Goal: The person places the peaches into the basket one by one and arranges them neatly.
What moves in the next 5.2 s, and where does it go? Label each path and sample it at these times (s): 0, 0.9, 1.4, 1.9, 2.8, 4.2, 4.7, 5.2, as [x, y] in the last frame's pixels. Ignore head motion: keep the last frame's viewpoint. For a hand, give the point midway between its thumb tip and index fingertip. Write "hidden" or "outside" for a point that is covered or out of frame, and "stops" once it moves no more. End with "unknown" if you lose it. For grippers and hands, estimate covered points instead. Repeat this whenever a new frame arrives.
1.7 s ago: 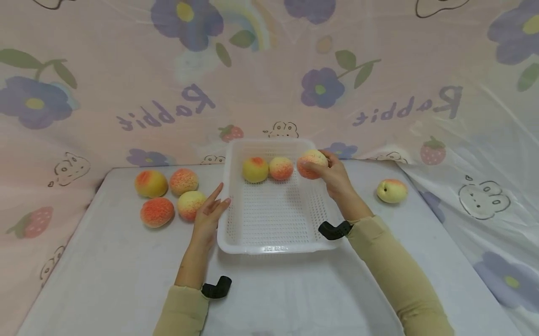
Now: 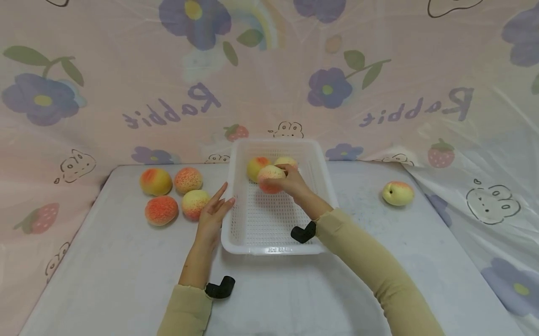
speckled yellow-pink peach: [271, 179] [259, 189] stops
right hand: [272, 174] [261, 186] [258, 186] [261, 188] [267, 177] [320, 169] [345, 168] [363, 169]

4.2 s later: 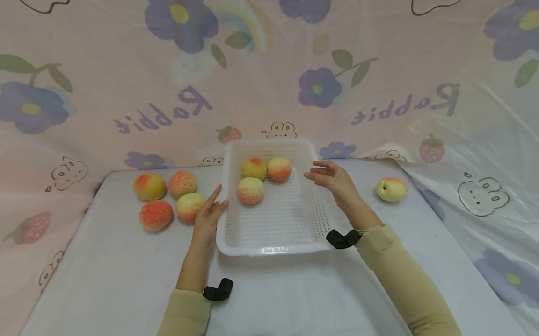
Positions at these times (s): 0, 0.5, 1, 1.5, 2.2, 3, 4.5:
right hand: [313, 168] [337, 166] [355, 167] [365, 171] [388, 171] [401, 173] [399, 184]

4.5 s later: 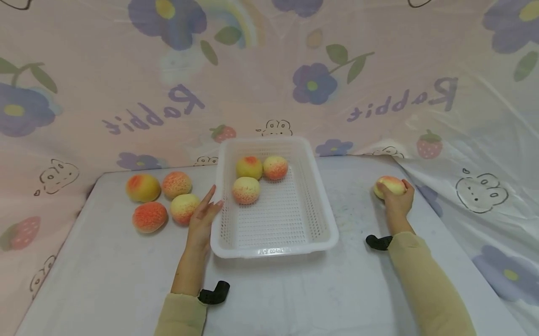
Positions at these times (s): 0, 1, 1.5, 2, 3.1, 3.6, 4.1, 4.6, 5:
yellow-pink peach with dark stem: [389, 188] [383, 183] [375, 179] [367, 177] [345, 172] [332, 161] [318, 157] [301, 156] [287, 163]
right hand: [397, 181] [390, 176] [381, 171] [373, 169] [349, 163] [335, 152] [320, 148] [302, 149] [288, 157]

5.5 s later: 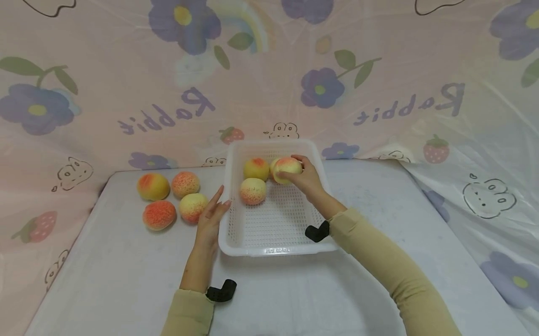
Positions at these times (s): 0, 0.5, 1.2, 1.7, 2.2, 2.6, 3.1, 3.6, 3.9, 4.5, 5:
yellow-pink peach with dark stem: [287, 170] [283, 174] [279, 185] stops
right hand: [287, 164] [283, 169] [280, 180] [280, 183] [278, 186] [278, 182] [282, 177] [293, 170] [299, 170] [316, 172] [326, 180]

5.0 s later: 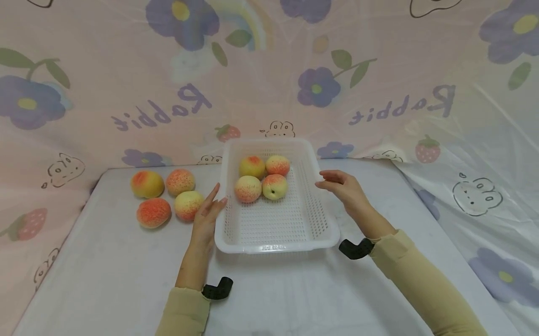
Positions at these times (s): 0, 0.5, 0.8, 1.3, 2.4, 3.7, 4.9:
left hand: [224, 192] [224, 192] [224, 192] [224, 192] [216, 190] [194, 196] [193, 197]

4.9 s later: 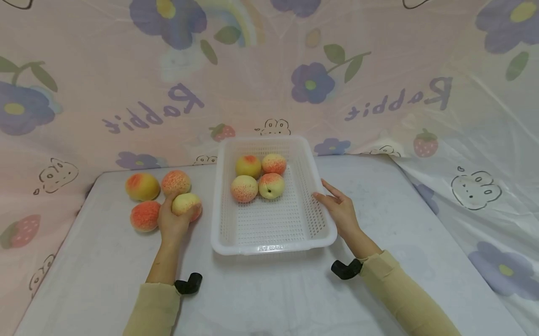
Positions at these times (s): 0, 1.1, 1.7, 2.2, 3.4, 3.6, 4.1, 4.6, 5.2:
pale yellow peach with red blush: [187, 207] [189, 186] [201, 177] [220, 164] [267, 152] [271, 152] [279, 154] [289, 163] [293, 167]
left hand: [188, 199] [188, 176] [200, 166] [222, 154] [272, 142] [275, 142] [285, 145] [294, 155] [297, 161]

